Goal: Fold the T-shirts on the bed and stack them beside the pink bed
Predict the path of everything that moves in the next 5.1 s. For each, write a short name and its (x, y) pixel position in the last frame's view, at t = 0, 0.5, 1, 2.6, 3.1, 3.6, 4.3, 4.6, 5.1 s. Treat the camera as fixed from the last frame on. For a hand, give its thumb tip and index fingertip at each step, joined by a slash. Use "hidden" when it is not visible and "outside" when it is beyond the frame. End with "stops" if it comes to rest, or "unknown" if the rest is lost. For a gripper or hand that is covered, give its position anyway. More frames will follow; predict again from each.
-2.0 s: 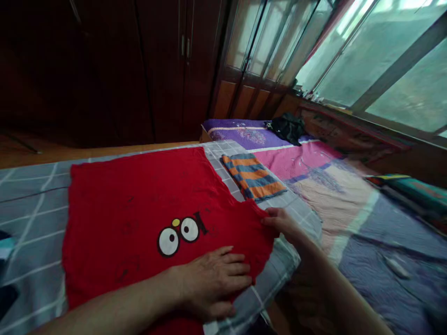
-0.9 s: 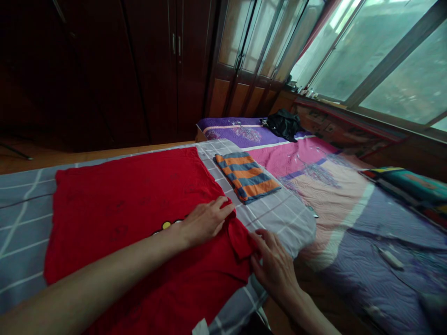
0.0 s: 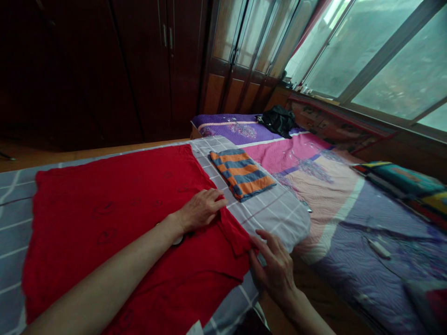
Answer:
red T-shirt with cartoon eyes: (127, 223) (127, 224) (130, 229) (157, 238) (151, 240) (145, 241) (139, 212) (143, 215) (146, 212)
left hand: (216, 209)/(225, 205) (223, 214)/(230, 214) (230, 230)/(235, 210) outside unknown
right hand: (256, 248)/(250, 240) (245, 252)/(242, 240) (238, 272)/(236, 239) (237, 228)/(231, 235) unknown

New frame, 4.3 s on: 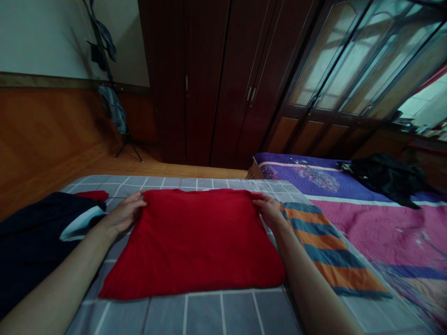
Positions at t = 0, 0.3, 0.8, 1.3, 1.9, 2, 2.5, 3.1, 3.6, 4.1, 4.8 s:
right hand: (253, 203)/(250, 197) (253, 208)/(249, 198) (253, 206)/(252, 195) (252, 203)/(254, 206) (244, 204)/(250, 192) (229, 211)/(234, 195) (208, 237)/(213, 216) (215, 249)/(221, 223) (195, 222)/(203, 207) (173, 219)/(177, 204) (176, 192)/(179, 192)

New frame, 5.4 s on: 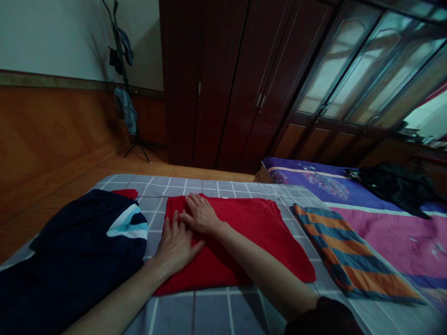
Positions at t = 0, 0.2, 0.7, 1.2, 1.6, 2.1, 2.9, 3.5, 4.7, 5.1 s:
red T-shirt with cartoon eyes: (223, 248) (223, 248) (223, 248) (223, 248) (223, 248) (223, 248) (223, 248) (223, 248) (212, 240) (198, 234)
left hand: (203, 241)/(195, 218) (204, 241)/(196, 218) (203, 241)/(196, 217) (203, 241)/(197, 217) (218, 271)/(220, 242) (204, 244)/(202, 220) (200, 243)/(198, 220) (192, 228)/(180, 208) (167, 202)/(168, 200) (173, 201)/(174, 202)
right hand: (182, 215)/(188, 198) (204, 221)/(209, 202) (240, 217)/(244, 202) (258, 224)/(264, 208) (240, 275)/(239, 242) (233, 264)/(235, 233) (253, 223)/(255, 208) (273, 223)/(276, 212) (254, 219)/(254, 213) (166, 261)/(164, 244)

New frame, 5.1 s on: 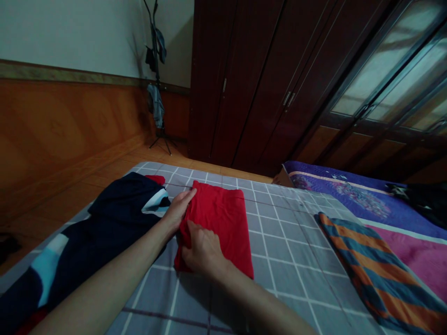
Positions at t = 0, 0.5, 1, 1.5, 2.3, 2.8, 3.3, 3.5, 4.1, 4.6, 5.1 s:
left hand: (197, 191)/(197, 193) (198, 202)/(195, 190) (198, 203)/(196, 191) (198, 203)/(195, 190) (199, 205)/(197, 188) (200, 207)/(203, 193) (226, 244)/(228, 215) (228, 251)/(225, 218) (230, 254)/(229, 223) (231, 255)/(229, 223) (218, 234)/(210, 207)
right hand: (189, 244)/(187, 229) (190, 259)/(185, 236) (195, 268)/(196, 261) (200, 262)/(200, 260) (238, 263)/(232, 269) (256, 272)/(247, 276) (244, 276)/(242, 280) (239, 267)/(239, 272) (240, 193)/(240, 191) (241, 189)/(240, 188) (224, 199)/(230, 188)

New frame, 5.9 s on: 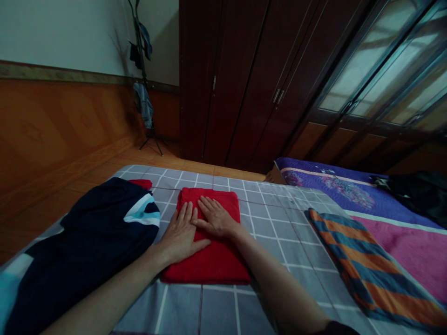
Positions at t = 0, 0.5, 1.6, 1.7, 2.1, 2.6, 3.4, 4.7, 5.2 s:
red T-shirt with cartoon eyes: (207, 236) (207, 236) (207, 236) (207, 236) (207, 236) (207, 236) (207, 236) (221, 265) (226, 270)
left hand: (209, 240)/(198, 209) (209, 241)/(199, 210) (208, 240)/(196, 211) (207, 241)/(196, 211) (229, 242)/(235, 222) (246, 208)/(243, 195) (220, 249)/(227, 224) (193, 281)/(182, 258) unknown
right hand: (196, 221)/(200, 201) (193, 218)/(198, 198) (208, 234)/(216, 207) (206, 253)/(213, 221) (212, 327)/(216, 261) (212, 329)/(217, 262) (215, 326)/(215, 262) (266, 272)/(276, 282) (274, 315)/(248, 321)

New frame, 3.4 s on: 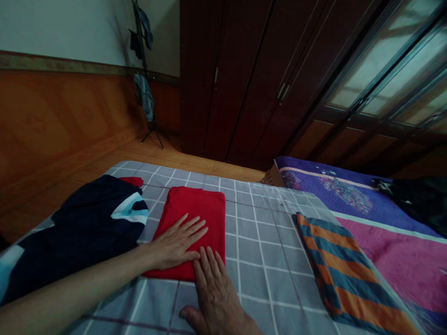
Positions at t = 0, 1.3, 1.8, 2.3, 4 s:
red T-shirt with cartoon eyes: (192, 231) (199, 263) (202, 268) (208, 274) (345, 268)
left hand: (199, 248)/(209, 225) (165, 278)/(163, 254) unknown
right hand: (185, 318)/(192, 260) (236, 274)/(245, 283) (234, 314)/(214, 316) (234, 306)/(227, 293) (395, 331)/(402, 328)

